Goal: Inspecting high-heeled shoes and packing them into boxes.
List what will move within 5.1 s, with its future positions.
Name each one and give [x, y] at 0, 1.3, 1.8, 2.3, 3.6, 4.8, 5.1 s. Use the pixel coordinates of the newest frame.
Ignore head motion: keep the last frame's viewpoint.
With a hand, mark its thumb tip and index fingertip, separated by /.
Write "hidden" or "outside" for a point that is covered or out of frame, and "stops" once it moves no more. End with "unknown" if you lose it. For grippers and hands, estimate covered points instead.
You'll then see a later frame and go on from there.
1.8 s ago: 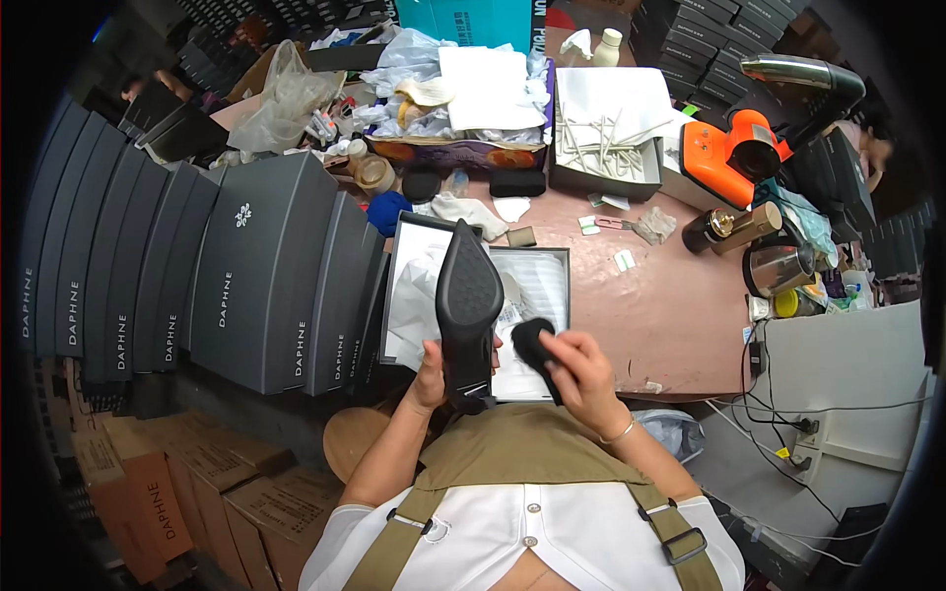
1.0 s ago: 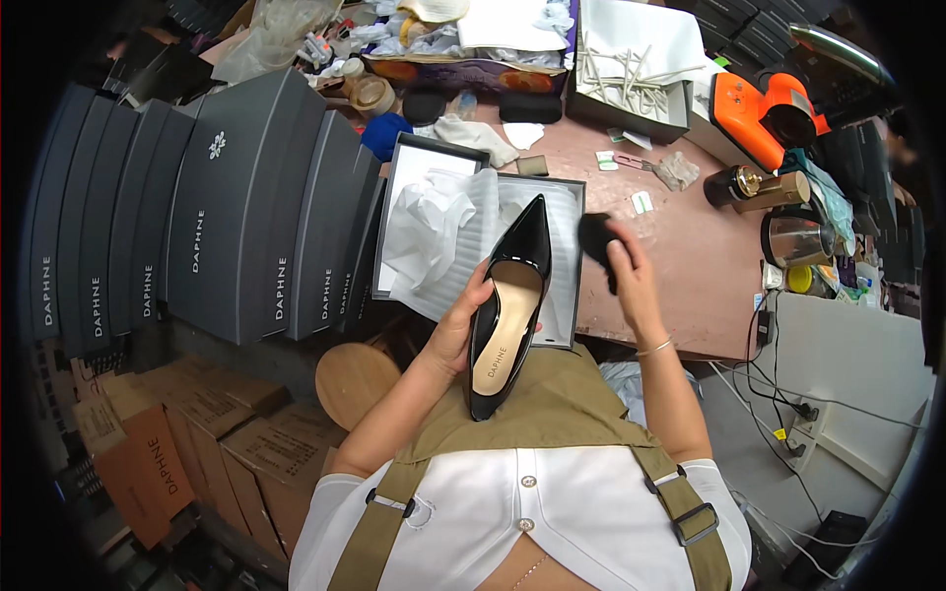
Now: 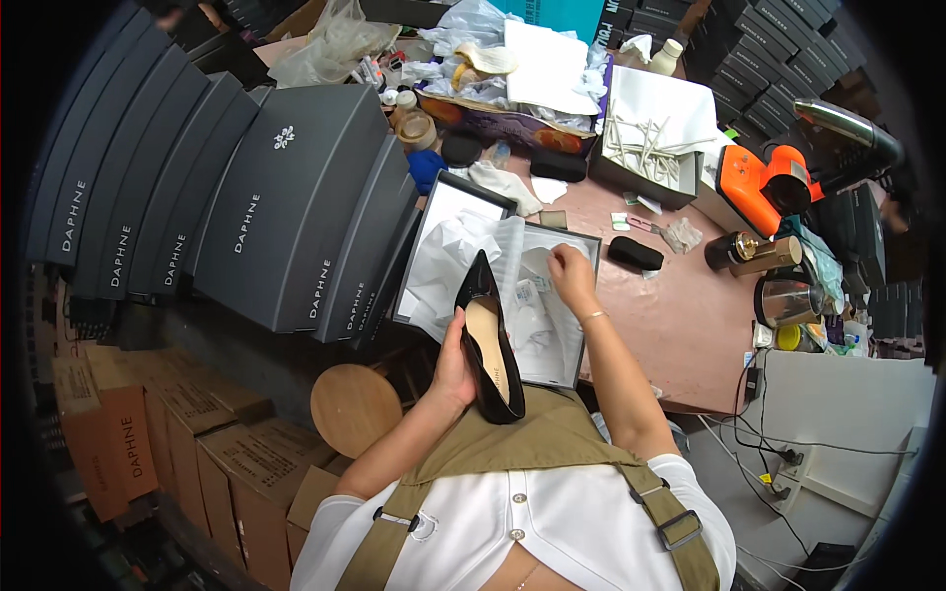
black patent high-heeled shoe: [488, 338] [479, 338] [499, 352] [477, 343] [476, 313] [540, 317] [532, 332]
white toe insert: hidden [476, 314] [474, 314] [472, 313] hidden [530, 280] [518, 297]
left hand: [454, 305]/[494, 313] [452, 313]/[492, 319] [480, 319]/[507, 316] [450, 315]/[488, 327] [494, 288]/[529, 276] [540, 314]/[547, 308] [531, 327]/[543, 328]
right hand: [550, 261]/[554, 255] [528, 323]/[520, 312] [487, 302]/[474, 264] [517, 336]/[523, 310] [553, 384]/[548, 335] [637, 253]/[642, 238] [632, 266]/[640, 242]

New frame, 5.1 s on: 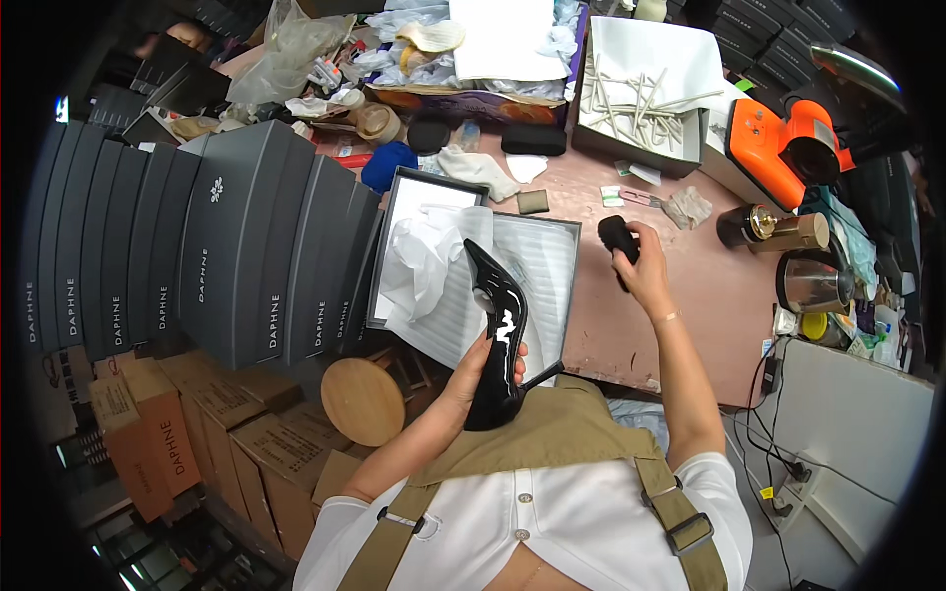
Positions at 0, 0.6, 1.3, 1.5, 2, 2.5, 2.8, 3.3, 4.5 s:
black patent high-heeled shoe: [498, 337] [500, 339] [537, 300] [560, 306] [523, 304] [519, 314] [466, 279] [464, 285] [454, 256]
black polishing sponge: [618, 242] [593, 268] [555, 306] [565, 312] [587, 326] [580, 286] [575, 261] [454, 291] [713, 267]
translucent ribbed foam sheet: [455, 295] [455, 295] [455, 295] [455, 295] [455, 295] [455, 295] [455, 295] [455, 295] [531, 277]
white toe insert: [482, 300] [486, 312] [548, 271] hidden hidden hidden hidden hidden hidden
left hand: [494, 334]/[513, 330] [501, 350]/[506, 334] [495, 329]/[501, 288] [475, 334]/[469, 285] [489, 315]/[501, 296] [487, 319]/[502, 306] [431, 297]/[446, 282] [435, 319]/[443, 303] [539, 303]/[525, 275]
right hand: [621, 251]/[630, 223] [502, 375]/[513, 374] [540, 301]/[547, 271] [559, 295]/[558, 279] [600, 312]/[601, 293] [527, 285]/[529, 274] [580, 256]/[586, 243] [455, 327]/[462, 326] [575, 282]/[570, 277]

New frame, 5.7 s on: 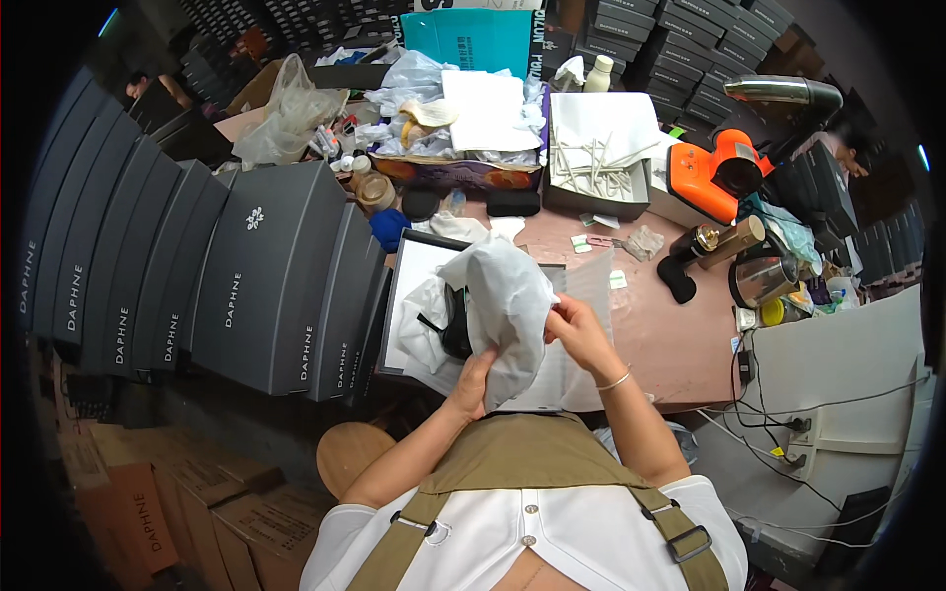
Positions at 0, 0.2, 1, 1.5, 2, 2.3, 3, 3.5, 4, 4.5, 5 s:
black patent high-heeled shoe: hidden hidden [574, 272] [512, 320] [477, 334] [491, 380] [480, 384] [463, 379] [465, 378] [463, 411] [463, 399]
white fabric shoe bag: [503, 307] [455, 316] [510, 313] [522, 341] stops
white toe insert: hidden hidden hidden hidden hidden hidden hidden [518, 283] [528, 305] stops
crumpled tissue wad: hidden hidden [562, 253] [513, 282] [465, 310] [469, 349] [526, 321] hidden hidden hidden hidden
white shoe support stick: hidden hidden [589, 277] [519, 344] hidden hidden hidden hidden hidden hidden hidden
left hand: [493, 344]/[515, 335] [449, 340]/[481, 330] [520, 371]/[511, 365] [507, 320]/[494, 302] [434, 313]/[467, 305] [448, 356]/[468, 346] [443, 356]/[477, 352] [424, 356]/[457, 349] [405, 336]/[439, 333] [427, 341]/[436, 335] [439, 326]/[445, 323]
right hand: [537, 315]/[537, 315] [503, 394]/[511, 386] [622, 284]/[616, 275] [519, 360]/[525, 356] [494, 303]/[499, 274] [484, 360]/[492, 350] [463, 361]/[469, 353] [497, 333]/[503, 315] [429, 350]/[441, 353] [453, 393]/[450, 399] [445, 363]/[454, 361]

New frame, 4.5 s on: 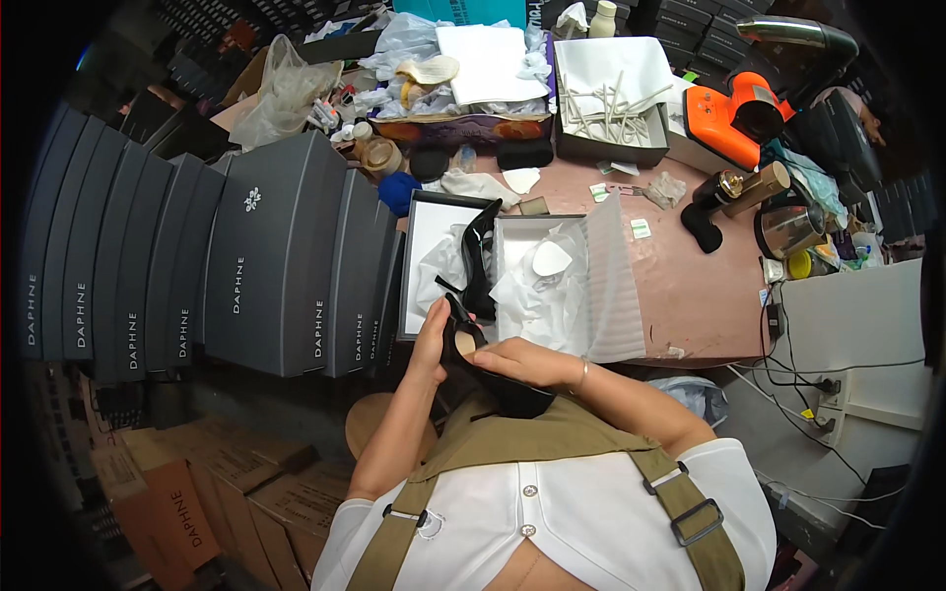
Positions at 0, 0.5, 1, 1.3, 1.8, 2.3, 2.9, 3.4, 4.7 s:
black patent high-heeled shoe: [489, 372] [489, 360] [495, 365] [507, 376] [510, 369] [492, 372] [494, 364] [497, 342] [467, 347]
left hand: [447, 301]/[458, 295] [460, 284]/[466, 281] [465, 286]/[469, 280] [466, 284]/[481, 273] [460, 282]/[472, 282] [454, 298]/[462, 286] [472, 285]/[482, 279] [452, 281]/[466, 255] [456, 324]/[492, 321]
right hand: [477, 354]/[475, 360] [469, 323]/[478, 320] [473, 326]/[482, 331] [488, 354]/[483, 343] [468, 340]/[479, 337] [497, 379]/[480, 372] [476, 328]/[485, 329] [513, 346]/[498, 308] [564, 266]/[557, 258]

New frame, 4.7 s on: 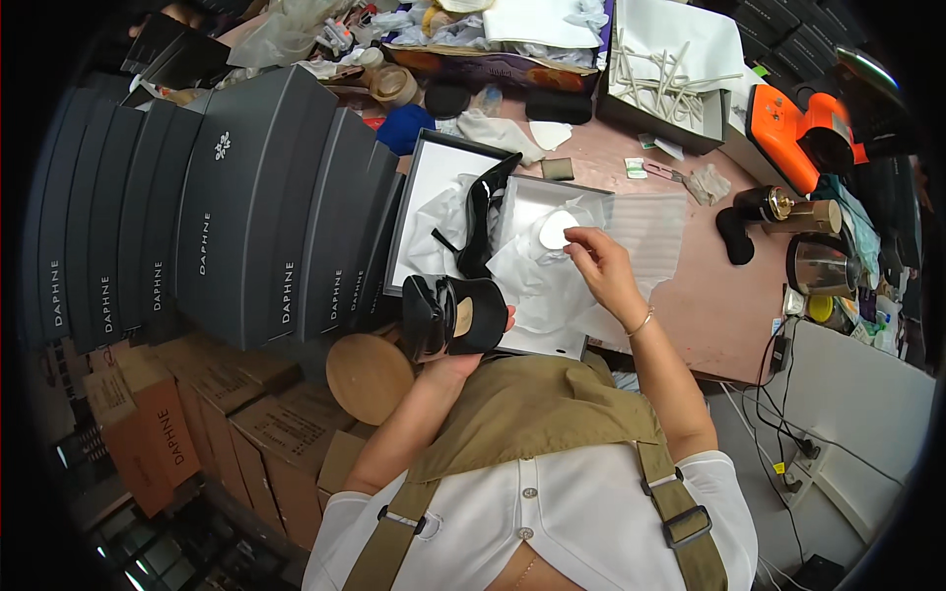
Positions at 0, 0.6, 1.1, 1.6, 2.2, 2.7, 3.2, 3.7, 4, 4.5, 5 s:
black patent high-heeled shoe: [452, 316] [470, 311] [511, 279] [423, 317] [463, 280] [496, 285] [488, 295] [486, 306] [498, 306] [487, 303] [488, 303]
black polishing sponge: [735, 235] [735, 235] [714, 231] [467, 373] [667, 217] hidden hidden hidden hidden hidden hidden
white toe insert: [556, 229] [556, 229] [556, 229] [556, 229] [556, 229] [519, 253] [480, 278] [481, 276] hidden hidden hidden
crumpled tissue wad: hidden hidden hidden hidden hidden hidden [554, 252] [557, 234] [489, 294] [481, 277] [481, 278]
left hand: [445, 290]/[485, 292] [473, 277]/[510, 289] [506, 261]/[537, 265] [440, 294]/[460, 297] [468, 307]/[510, 319] [497, 314]/[540, 331] [489, 327]/[528, 333] [486, 336]/[525, 354] [498, 336]/[535, 353] [490, 339]/[526, 355] [489, 333]/[523, 351]
right hand: [575, 247]/[570, 236] [665, 257]/[677, 241] [714, 243]/[719, 226] [509, 382]/[476, 366] [665, 232]/[675, 209] [565, 221]/[564, 217] [478, 311]/[480, 297] [566, 222]/[558, 212] [508, 285]/[500, 271] [562, 263]/[550, 241] [558, 272]/[548, 251]

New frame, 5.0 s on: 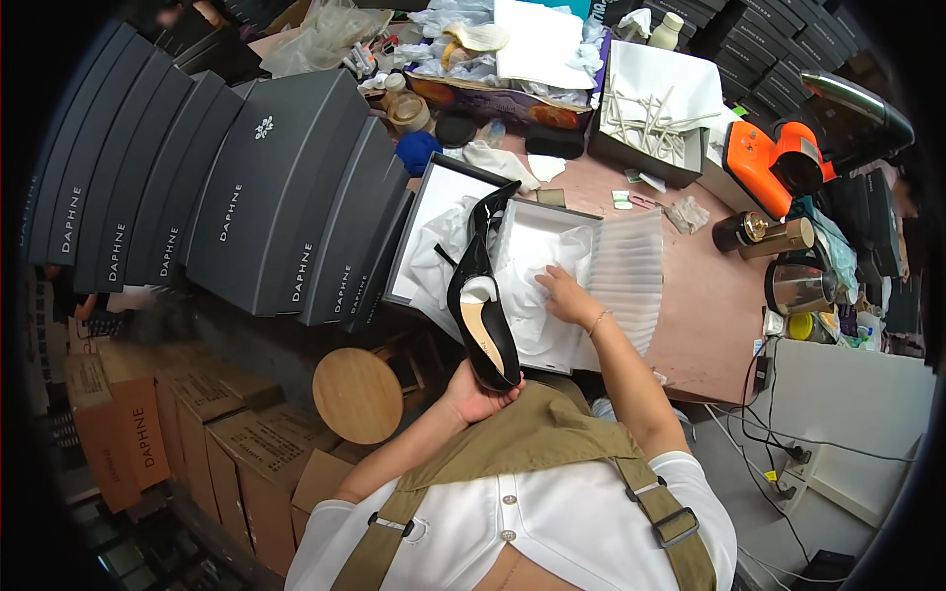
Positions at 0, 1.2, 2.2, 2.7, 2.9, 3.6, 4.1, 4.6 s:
black patent high-heeled shoe: [482, 316] [493, 310] [524, 306] [526, 313] [524, 314] [515, 322] [493, 291] [543, 272]
black polishing sponge: hidden hidden [650, 266] [650, 266] [650, 268] [507, 280] [555, 267] [578, 280]
crumpled tissue wad: [477, 290] [486, 286] [532, 275] [529, 282] [531, 284] [505, 267] [487, 255] hidden
left hand: [481, 347]/[514, 362] [487, 338]/[519, 355] [511, 337]/[541, 349] [523, 289]/[502, 247] [524, 289]/[506, 253] [504, 301]/[496, 258] [481, 263]/[477, 236] [467, 276]/[506, 280]
right hand: [547, 296]/[538, 275] [488, 306]/[505, 281] [522, 278]/[533, 248] [665, 253]/[681, 233] [641, 276]/[652, 260] [539, 302]/[508, 288] [557, 272]/[553, 244] [544, 295]/[518, 290]

